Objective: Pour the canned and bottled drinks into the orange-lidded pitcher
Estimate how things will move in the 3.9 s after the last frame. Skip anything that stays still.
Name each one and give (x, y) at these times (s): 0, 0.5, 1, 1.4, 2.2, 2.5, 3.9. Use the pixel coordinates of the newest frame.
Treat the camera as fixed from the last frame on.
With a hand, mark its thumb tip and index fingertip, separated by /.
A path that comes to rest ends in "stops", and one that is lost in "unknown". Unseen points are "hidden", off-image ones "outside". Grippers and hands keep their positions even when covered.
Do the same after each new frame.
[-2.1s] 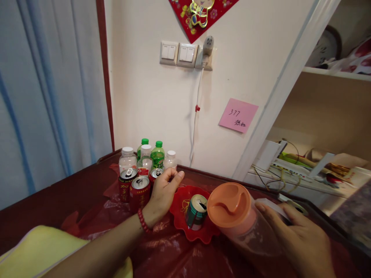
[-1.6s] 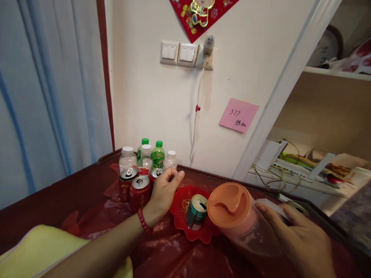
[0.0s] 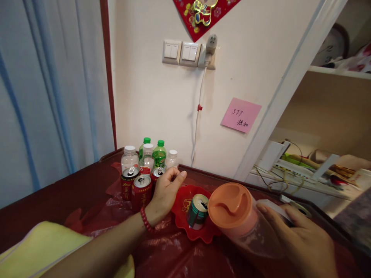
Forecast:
left hand: (186, 171)/(179, 183) (186, 172)/(179, 183) (186, 172)/(179, 183) (185, 172)/(179, 183) (186, 172)/(180, 183) (186, 172)/(179, 183) (202, 217)/(196, 188)

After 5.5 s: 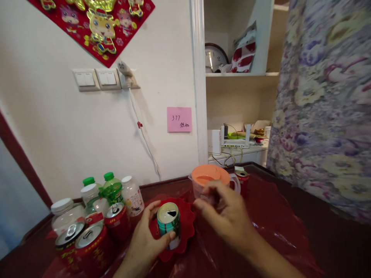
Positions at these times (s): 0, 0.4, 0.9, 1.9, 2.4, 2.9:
green drink can: (169, 223) (175, 233) (182, 240) (170, 229) (177, 234) (195, 246)
left hand: (171, 230)/(160, 204) (172, 243)/(164, 202) (174, 253)/(170, 207) (171, 235)/(162, 201) (176, 243)/(169, 206) (195, 265)/(178, 211)
right hand: (191, 208)/(197, 200) (174, 250)/(176, 196) (173, 270)/(177, 209) (176, 247)/(181, 199) (173, 249)/(178, 201) (195, 261)/(196, 213)

